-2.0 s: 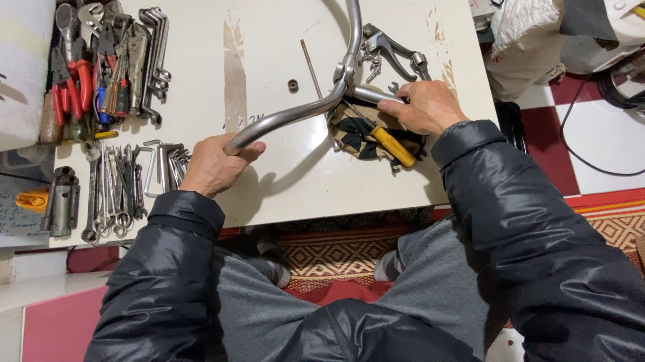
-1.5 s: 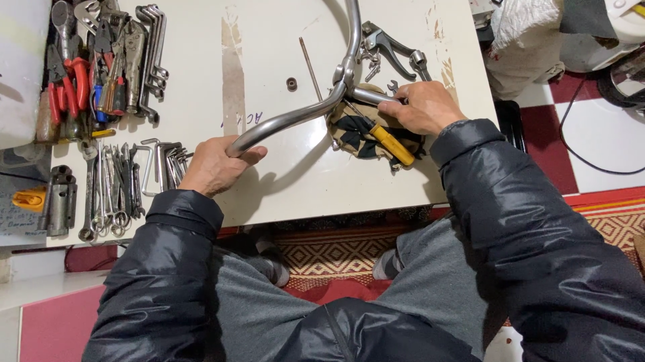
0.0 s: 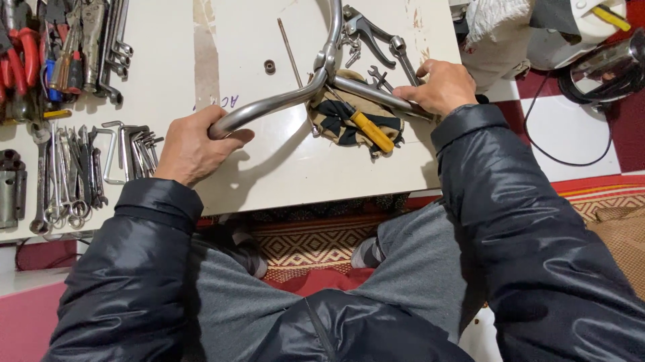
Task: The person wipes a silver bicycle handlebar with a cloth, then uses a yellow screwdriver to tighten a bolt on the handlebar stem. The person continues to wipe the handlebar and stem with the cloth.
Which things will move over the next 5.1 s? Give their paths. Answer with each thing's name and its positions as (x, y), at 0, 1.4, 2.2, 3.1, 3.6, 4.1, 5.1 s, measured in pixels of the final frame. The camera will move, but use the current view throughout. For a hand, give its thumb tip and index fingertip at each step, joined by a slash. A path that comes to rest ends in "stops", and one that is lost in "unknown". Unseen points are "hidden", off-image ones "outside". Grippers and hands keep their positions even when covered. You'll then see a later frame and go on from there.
yellow-handled screwdriver: (361, 122) (361, 122) (374, 137) (381, 93) (379, 90) (374, 83) (361, 77)
left hand: (250, 140)/(235, 131) (254, 134)/(238, 141) (266, 131)/(247, 125) (271, 129)/(250, 131) (271, 127)/(252, 129) (272, 127)/(251, 132) (271, 120)/(253, 134)
right hand: (394, 95)/(422, 75) (386, 81)/(394, 63) (351, 123)/(358, 106) (380, 102)/(373, 84) (382, 95)/(371, 82) (378, 86)/(368, 77) (365, 85)/(364, 77)

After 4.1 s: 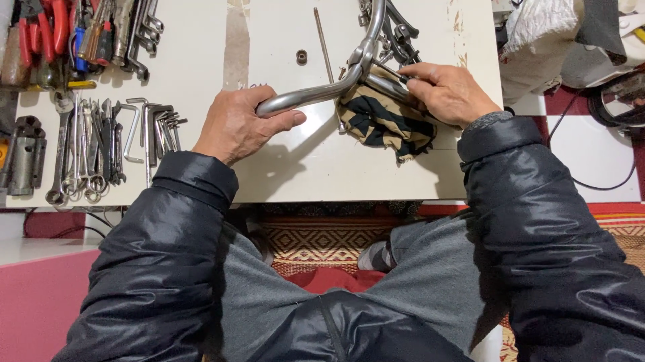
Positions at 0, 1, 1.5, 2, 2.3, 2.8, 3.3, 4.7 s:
silver bicycle handlebar with stem: (358, 69) (357, 66) (353, 67) (351, 67) (350, 65) (342, 59) (331, 70) (319, 47)
yellow-handled screwdriver: (406, 80) (394, 74) (399, 76) (415, 73) (420, 90) (426, 82) (412, 95) hidden
left hand: (301, 117)/(278, 121) (301, 110)/(279, 124) (299, 110)/(275, 124) (299, 111)/(276, 126) (299, 109)/(273, 123) (271, 105)/(251, 112) (226, 123)/(217, 142) (225, 99)/(206, 124)
right hand: (413, 84)/(400, 74) (398, 82)/(396, 74) (397, 85)/(396, 74) (407, 87)/(419, 75) (406, 111)/(428, 96) (414, 101)/(428, 88) (402, 117)/(417, 105) (383, 111)/(385, 106)

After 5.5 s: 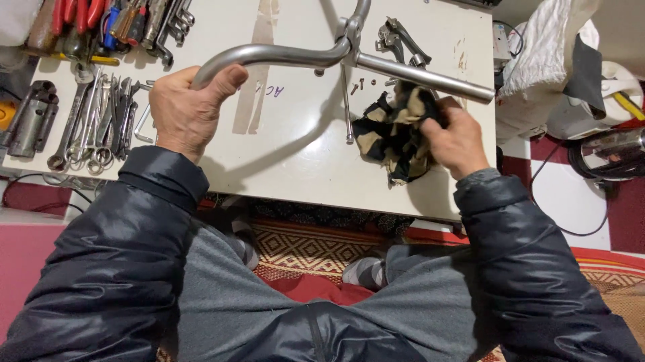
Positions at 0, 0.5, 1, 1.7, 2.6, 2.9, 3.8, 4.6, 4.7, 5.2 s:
silver bicycle handlebar with stem: (346, 46) (324, 21) (332, 44) (367, 75) (393, 77) (393, 74) (393, 65) (403, 76) (398, 69) (378, 57)
black and tan striped cloth: (398, 133) (479, 87) (417, 87) (424, 119) (438, 126) (437, 125) (433, 107) (437, 103) (445, 104) (466, 111)
left hand: (240, 74)/(213, 108) (213, 59)/(193, 95) (230, 79)/(201, 100) (259, 132)/(225, 136) (270, 133)/(239, 139) (264, 112)/(228, 133) (265, 116)/(233, 131) (266, 133)/(243, 153) (259, 130)/(242, 146) (240, 124)/(223, 144)
right hand: (424, 121)/(427, 109) (542, 74)/(527, 54) (415, 110)/(439, 74) (422, 135)/(435, 119) (436, 138)/(450, 121) (434, 139)/(446, 125) (437, 112)/(454, 101) (413, 102)/(435, 92) (432, 98)/(447, 93) (450, 130)/(454, 110)

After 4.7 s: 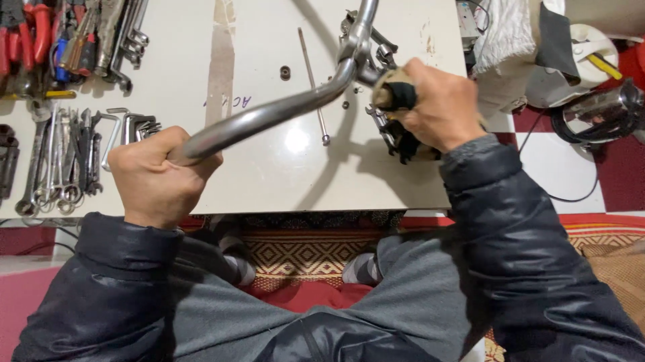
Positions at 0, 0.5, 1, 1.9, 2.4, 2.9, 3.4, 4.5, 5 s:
silver bicycle handlebar with stem: (350, 63) (327, 53) (332, 53) (343, 40) (318, 28) (293, 43) (279, 39) outside outside
black and tan striped cloth: (395, 94) (423, 97) (423, 97) (432, 94) (434, 76) (403, 93) (376, 177) (334, 147) (363, 124)
left hand: (216, 146)/(201, 165) (195, 144)/(180, 166) (198, 141)/(175, 164) (203, 125)/(174, 145) (275, 142)/(248, 81) outside outside outside outside
right hand: (394, 86)/(407, 79) (417, 115)/(418, 94) (424, 107)/(436, 94) (412, 111)/(424, 88) (437, 57)/(446, 70) (395, 65)/(421, 88) (352, 174)/(353, 147) (309, 123)/(311, 92) (384, 33)/(363, 64)

